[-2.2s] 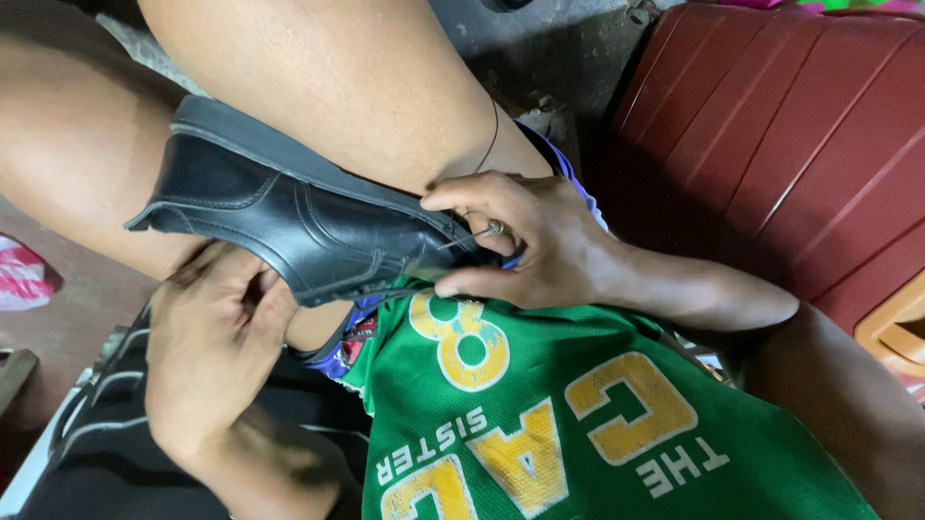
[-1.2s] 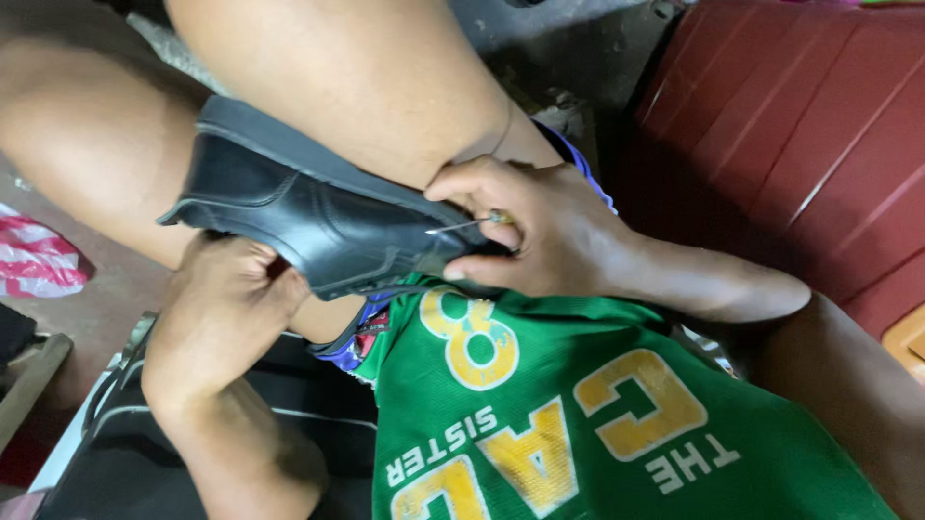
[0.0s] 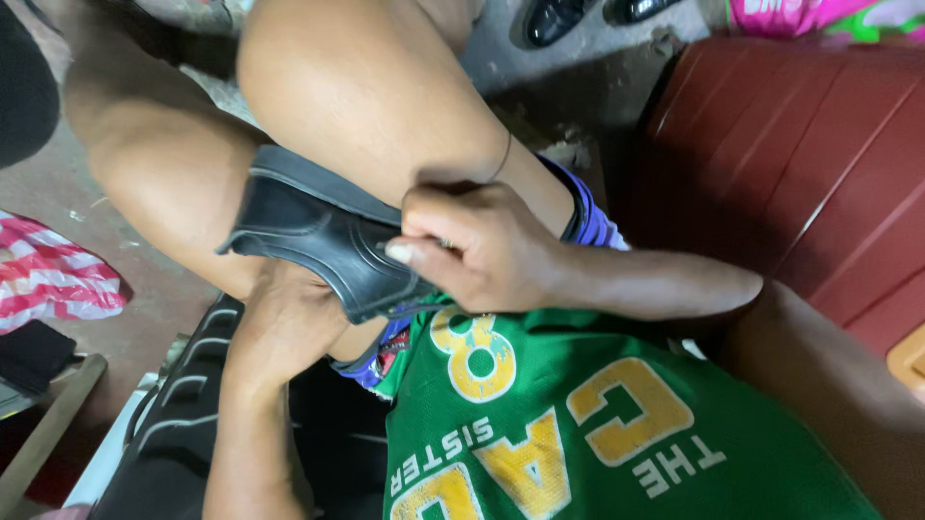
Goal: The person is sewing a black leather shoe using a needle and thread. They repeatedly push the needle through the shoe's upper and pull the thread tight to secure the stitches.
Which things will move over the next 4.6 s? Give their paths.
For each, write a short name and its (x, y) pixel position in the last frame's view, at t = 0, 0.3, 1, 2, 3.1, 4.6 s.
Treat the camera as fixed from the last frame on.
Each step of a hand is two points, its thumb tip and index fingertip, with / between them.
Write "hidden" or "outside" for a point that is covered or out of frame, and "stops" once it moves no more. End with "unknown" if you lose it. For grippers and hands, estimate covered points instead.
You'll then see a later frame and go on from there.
sewing awl needle with yellow handle: (405, 243) (570, 108) (477, 237) (476, 241) (497, 225) (491, 236)
black thread: (504, 155) (508, 155) (516, 156) (516, 156) (267, 280) hidden
left hand: (369, 282)/(368, 257) (336, 309)/(362, 254) (383, 268)/(387, 242) (395, 272)/(395, 244) (133, 320)/(156, 325) (340, 270)/(349, 263)
right hand: (396, 248)/(430, 249) (568, 156)/(562, 155) (521, 267)/(478, 236) (528, 236)/(482, 232) (484, 234)/(491, 230) (489, 246)/(475, 239)

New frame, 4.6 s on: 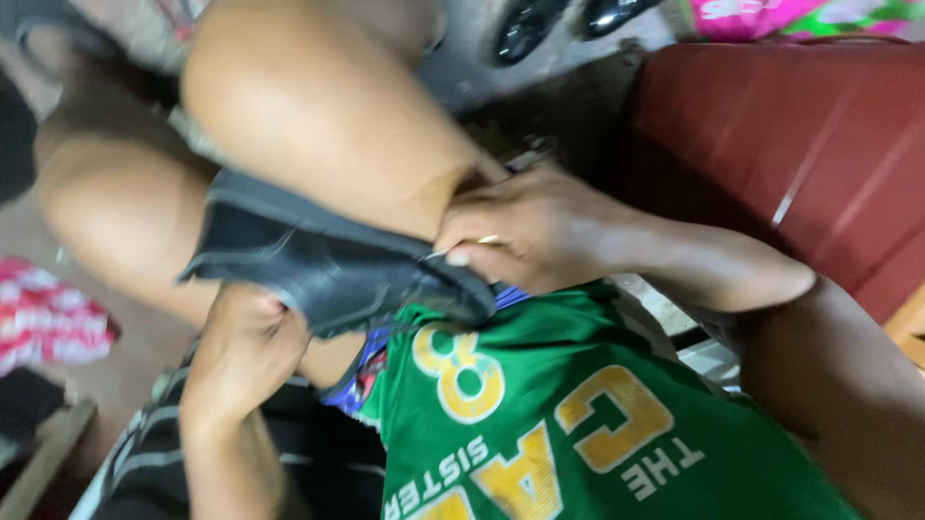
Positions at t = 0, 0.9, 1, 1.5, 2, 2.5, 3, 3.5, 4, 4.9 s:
black leather shoe: (330, 263) (331, 251) (327, 255) (324, 260) (318, 254) (325, 220) (306, 242) (293, 257) (328, 256) (328, 261)
sewing awl needle with yellow handle: (465, 247) (439, 245) (445, 243) (475, 233) (518, 218) (490, 241) (477, 260) hidden hidden (486, 248)
black thread: hidden (480, 163) (477, 169) (470, 193) (462, 219) (363, 248) (242, 282) (465, 208) (471, 196) (233, 347)
left hand: (322, 289)/(331, 281) (354, 261)/(347, 222) (355, 260)/(350, 220) (361, 285)/(343, 245) (268, 312)/(277, 310) (392, 269)/(376, 251) (465, 285)/(396, 201) (465, 302)/(369, 205) (307, 306)/(302, 298) (187, 356)/(225, 346)
right hand: (463, 257)/(450, 251) (482, 263)/(468, 239) (475, 268)/(460, 240) (459, 264)/(519, 213) (481, 253)/(547, 210) (465, 297)/(441, 239) (446, 286)/(442, 272) (601, 113)/(587, 85) (486, 255)/(455, 223) (450, 295)/(432, 229)

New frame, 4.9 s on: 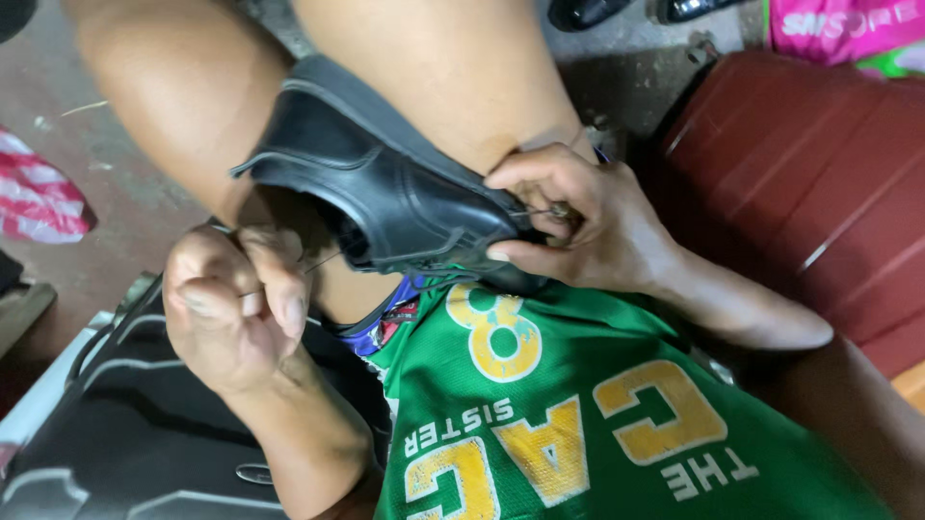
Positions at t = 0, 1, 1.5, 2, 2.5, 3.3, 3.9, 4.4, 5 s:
black leather shoe: (390, 188) (369, 183) (377, 182) (374, 186) (378, 193) (387, 180) (390, 180) (395, 184) (389, 175)
sewing awl needle with yellow handle: (552, 211) (535, 207) (523, 213) (438, 208) (618, 67) (506, 197) (499, 203) (493, 208) (513, 201)
black thread: (318, 257) (564, 126) (580, 126) (549, 129) (557, 130) stops
left hand: (228, 263)/(268, 261) (341, 245)/(318, 243) (323, 226)/(312, 231) (396, 246)/(391, 210) (353, 274)/(379, 220) (416, 222)/(414, 197) (419, 228)/(416, 198) (424, 228)/(422, 208) (407, 229)/(400, 217)
right hand: (499, 255)/(498, 179) (525, 279)/(498, 155) (513, 247)/(526, 212) (410, 216)/(449, 216) (608, 157)/(582, 144) (541, 239)/(511, 209) (546, 248)/(502, 196) (558, 214)/(508, 200) (508, 202)/(505, 209)

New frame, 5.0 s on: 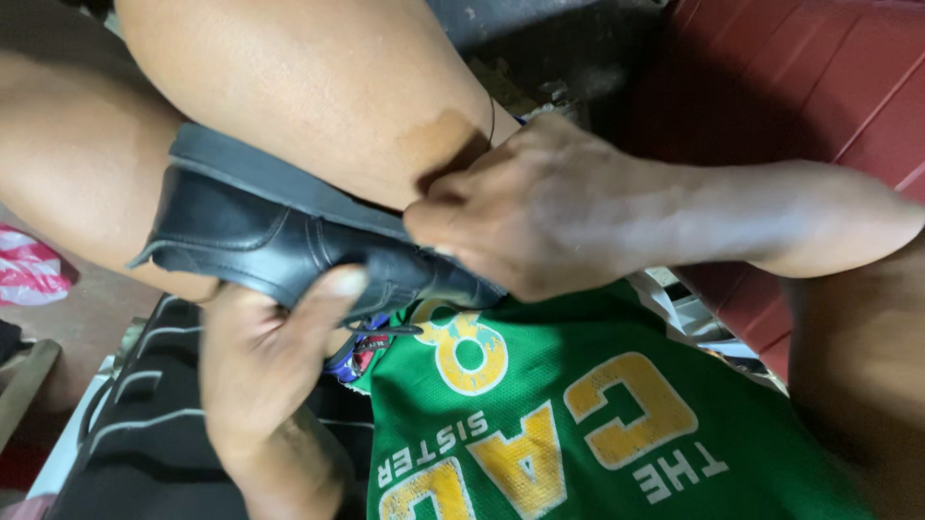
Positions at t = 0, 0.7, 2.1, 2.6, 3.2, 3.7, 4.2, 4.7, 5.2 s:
black leather shoe: (311, 234) (311, 252) (301, 241) (314, 245) (309, 249) (319, 240) (300, 221) (292, 219) (289, 209)
sewing awl needle with yellow handle: (454, 229) (476, 219) hidden hidden (481, 196) (552, 202) (529, 233) (520, 204) (541, 196)
black thread: (491, 118) (213, 306) (481, 132) (488, 129) (466, 197) (480, 181) (485, 194) stops
left hand: (351, 276)/(344, 263) (281, 318)/(257, 311) (344, 289)/(331, 249) (348, 287)/(335, 243) (354, 278)/(342, 245) (329, 309)/(299, 305) (419, 237)/(409, 233) (434, 247)/(422, 231) (389, 261)/(376, 222)
right hand: (451, 229)/(451, 233) (464, 244)/(470, 228) (466, 262)/(451, 240) (474, 239)/(471, 218) (459, 251)/(544, 173) (510, 247)/(592, 182) (500, 290)/(526, 221) (499, 269)/(545, 200) (496, 257)/(558, 189)

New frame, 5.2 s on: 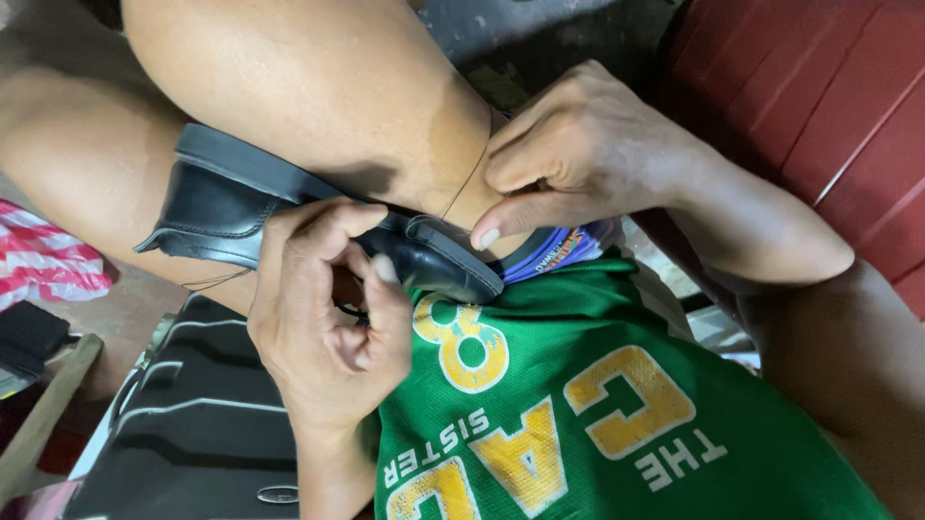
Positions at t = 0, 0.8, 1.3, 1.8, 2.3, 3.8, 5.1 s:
black leather shoe: (282, 199) (288, 208) (284, 211) (307, 217) (296, 226) (303, 232) (300, 235)
sewing awl needle with yellow handle: (529, 188) (502, 194) (484, 198) (509, 207) (517, 215) (476, 227) (448, 214)
black thread: (465, 181) (461, 185) (416, 234) (423, 227) (448, 242) (497, 134) (484, 114)
left hand: (379, 250)/(364, 212) (393, 233)/(387, 240) (397, 226)/(387, 235) (347, 280)/(322, 250) (461, 294)/(383, 198) (272, 297)/(251, 330) (275, 290)/(277, 276)
right hand: (485, 247)/(547, 181) (485, 281)/(507, 281) (420, 242)/(429, 223) (480, 251)/(483, 231) (475, 276)/(482, 260) (433, 289)/(413, 202) (449, 241)/(477, 225)

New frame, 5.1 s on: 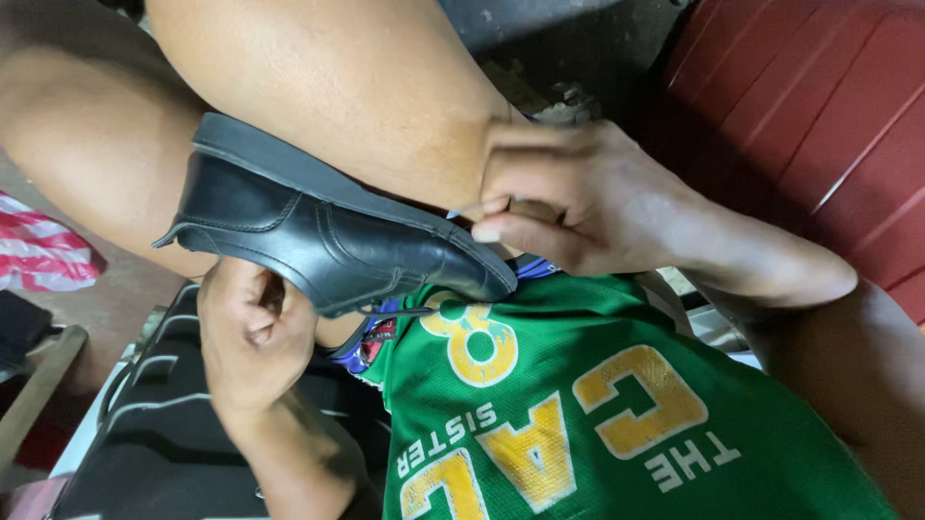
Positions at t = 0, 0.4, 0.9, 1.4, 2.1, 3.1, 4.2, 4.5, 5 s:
black leather shoe: (325, 224) (312, 248) (334, 226) (325, 239) (320, 228) (330, 225) (321, 234) (334, 244) (324, 240)
sewing awl needle with yellow handle: (477, 209) (382, 246) (411, 243) (437, 240) (428, 226) (432, 219) (458, 212) (469, 206) (467, 212)
black thread: (509, 113) (472, 130) (479, 137) (487, 144) (487, 144) (487, 144) (249, 272) (283, 260) (282, 257)
left hand: (289, 280)/(293, 266) (338, 283)/(340, 269) (342, 270)/(330, 245) (360, 255)/(344, 222) (371, 253)/(362, 224) (379, 255)/(370, 226) (90, 347)/(101, 334) (302, 276)/(273, 279) (260, 285)/(277, 283)
right hand: (477, 236)/(504, 221) (341, 277)/(386, 261) (476, 165)/(451, 174) (491, 243)/(445, 223) (490, 258)/(429, 218) (492, 209)/(433, 210) (450, 224)/(463, 213) (451, 223)/(454, 211) (458, 220)/(457, 215)

